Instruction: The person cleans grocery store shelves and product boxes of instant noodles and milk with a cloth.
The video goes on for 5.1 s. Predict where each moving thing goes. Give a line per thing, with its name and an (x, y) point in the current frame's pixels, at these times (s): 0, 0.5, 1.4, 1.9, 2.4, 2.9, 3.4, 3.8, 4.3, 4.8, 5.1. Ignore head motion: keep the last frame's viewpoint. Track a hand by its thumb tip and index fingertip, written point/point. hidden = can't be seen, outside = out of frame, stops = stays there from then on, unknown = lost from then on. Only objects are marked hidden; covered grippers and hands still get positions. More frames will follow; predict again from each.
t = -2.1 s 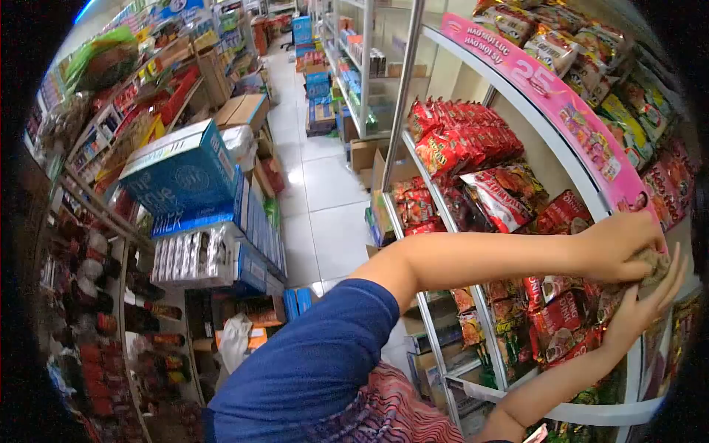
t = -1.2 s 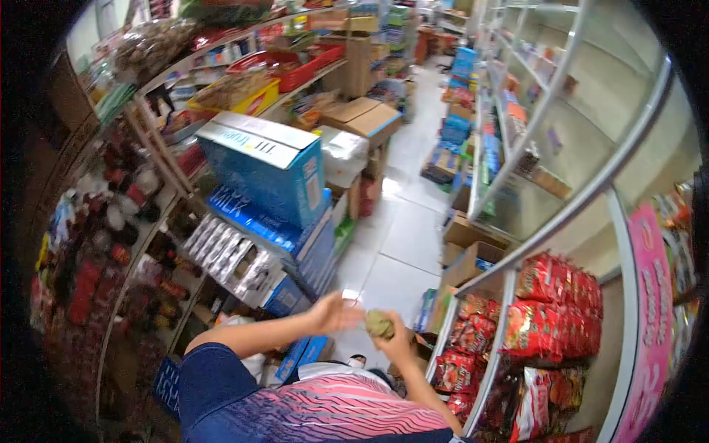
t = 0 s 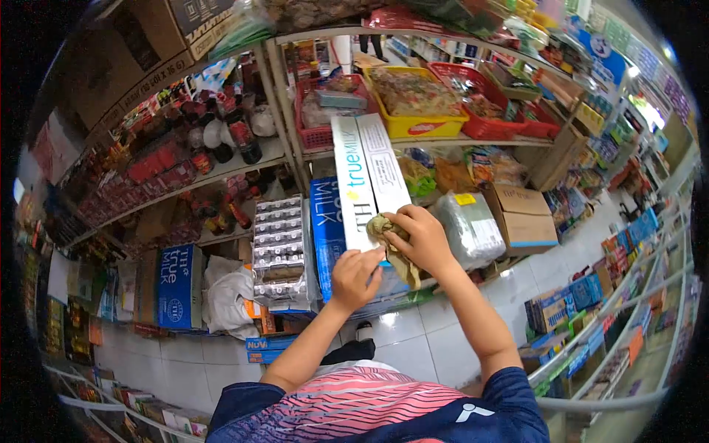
olive green cleaning cloth: (392, 241) (365, 138) (383, 184) (389, 250) (386, 238) (357, 158) (359, 192) (362, 228) (350, 282) (336, 201) (339, 217)
left hand: (378, 268)/(381, 254) (367, 255)/(369, 230) (363, 262)/(349, 229) (416, 283)/(397, 260) (379, 241)/(373, 218) (356, 157)/(349, 152) (360, 122)/(351, 114) (361, 233)/(356, 216) (348, 282)/(347, 275) (337, 202)/(331, 192) (340, 212)/(337, 205)
right hand: (392, 234)/(391, 215) (361, 131)/(365, 118) (379, 173)/(375, 150) (394, 244)/(383, 226) (389, 250)/(383, 236) (377, 240)/(380, 226) (381, 235)/(383, 225) (380, 237)/(381, 228) (378, 240)/(380, 226) (353, 234)/(365, 209) unknown

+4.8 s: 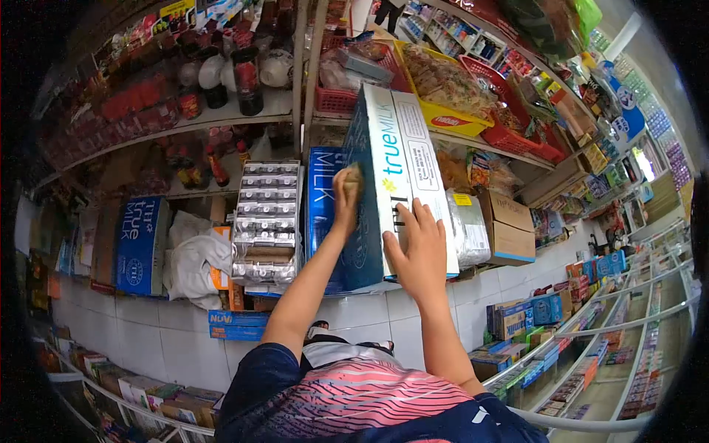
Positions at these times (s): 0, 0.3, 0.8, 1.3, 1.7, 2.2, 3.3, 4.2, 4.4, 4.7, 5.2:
olive green cleaning cloth: (352, 183) (345, 199) hidden hidden hidden (337, 178) (369, 318) (404, 274) (400, 237) hidden hidden
white and blue TH true milk carton: (397, 183) (397, 181) (397, 179) (389, 172) (388, 169) (392, 179) (446, 184) (427, 183) (422, 180) (419, 174) (415, 174)
left hand: (354, 185)/(347, 170) (348, 194)/(345, 184) (343, 138)/(346, 133) (330, 150)/(333, 135) (337, 152)/(340, 140) (335, 182)/(335, 174) (366, 314)/(355, 298) (459, 266)/(440, 246) (457, 267)/(438, 248) stops

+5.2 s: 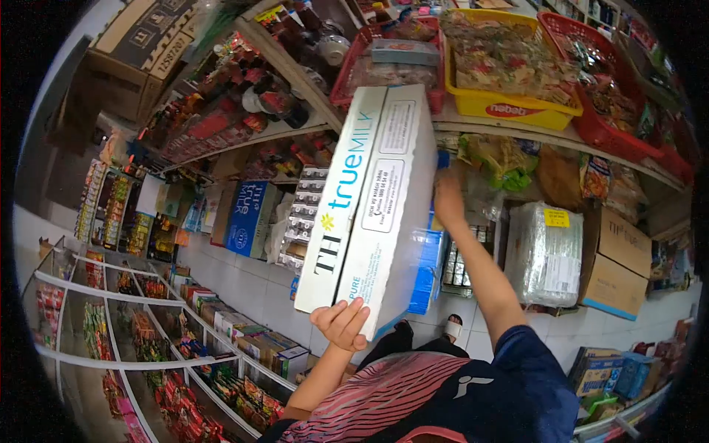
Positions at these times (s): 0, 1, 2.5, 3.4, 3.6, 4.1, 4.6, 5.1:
olive green cleaning cloth: hidden (421, 272) hidden hidden (388, 342) (224, 376) outside outside
white and blue TH true milk carton: (371, 208) (358, 236) (301, 260) (260, 346) (249, 351) (200, 390) stops
left hand: (362, 337)/(369, 308) (361, 335)/(366, 308) (358, 339)/(365, 309) (363, 332)/(356, 318) (359, 348)/(348, 323) (246, 370)/(223, 366) outside (250, 442)/outside
right hand: (440, 188)/(440, 173) (419, 274)/(425, 256) (428, 198)/(427, 189) (402, 300)/(397, 287) (384, 330)/(388, 303) (217, 392)/(212, 375) (212, 415)/(211, 417) (168, 355)/(167, 355)

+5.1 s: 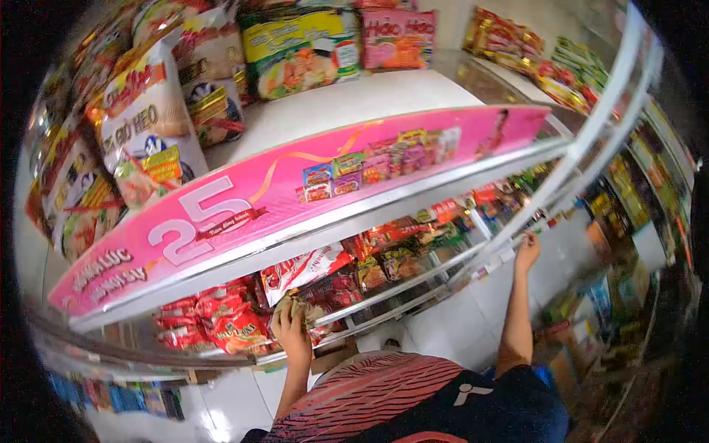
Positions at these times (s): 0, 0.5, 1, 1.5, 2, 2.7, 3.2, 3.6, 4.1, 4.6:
olive green cleaning cloth: (295, 311) (343, 302) (372, 284) (331, 309) (369, 292) (300, 310) (332, 307) (393, 284) (442, 245) (432, 257)
left hand: (298, 325)/(299, 306) (357, 311)/(345, 297) (390, 287)/(373, 278) (344, 313)/(330, 308) (387, 295)/(377, 287) (313, 315)/(296, 311) (350, 305)/(335, 299) (415, 278)/(399, 268) (369, 315)/(353, 294) (368, 323)/(354, 295)
right hand: (525, 235)/(525, 232) (514, 198)/(515, 193) (453, 280)/(458, 268) (451, 277)/(450, 261) (491, 261)/(487, 259) (507, 221)/(515, 213) (477, 256)/(496, 245) (438, 281)/(446, 260) (449, 243)/(452, 231) (435, 259)/(442, 254)

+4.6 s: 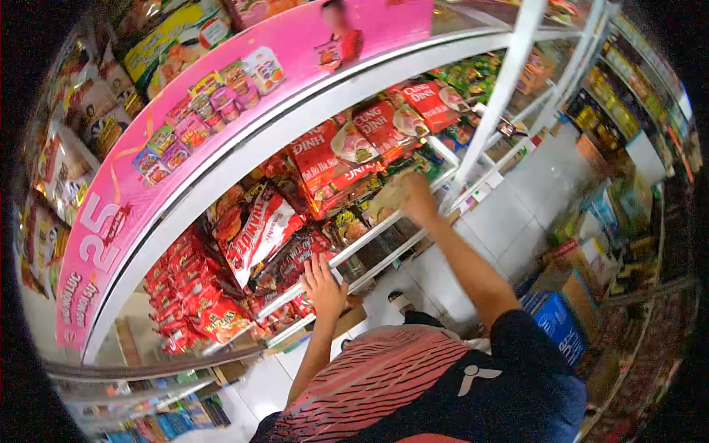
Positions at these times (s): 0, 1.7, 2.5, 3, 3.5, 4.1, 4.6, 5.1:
olive green cleaning cloth: (390, 197) hidden outside outside outside outside outside outside
left hand: (344, 281)/(319, 256) outside outside outside outside outside outside outside
right hand: (394, 199)/(400, 192) (315, 382)/(310, 381) outside outside outside outside outside outside

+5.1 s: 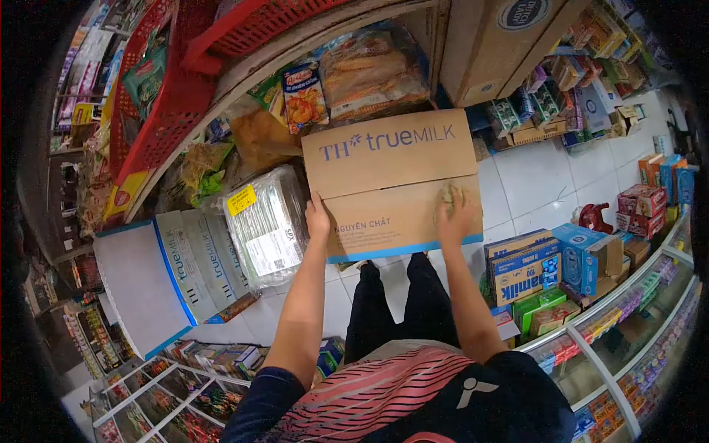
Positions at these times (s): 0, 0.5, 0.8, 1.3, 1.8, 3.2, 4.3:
olive green cleaning cloth: (449, 199) (449, 210) (393, 206) (451, 202) (396, 235) (309, 164) (351, 147)
left hand: (314, 194)/(315, 199) (318, 192)/(317, 200) (318, 194)/(317, 205) (318, 193)/(316, 205) (318, 193)/(316, 204) (317, 196)/(315, 204) (371, 149)/(353, 136)
right hand: (443, 208)/(452, 194) (443, 218)/(444, 213) (385, 212)/(386, 208) (447, 201)/(454, 194) (396, 247)/(388, 240) (306, 178)/(301, 163) (435, 185)/(449, 164)

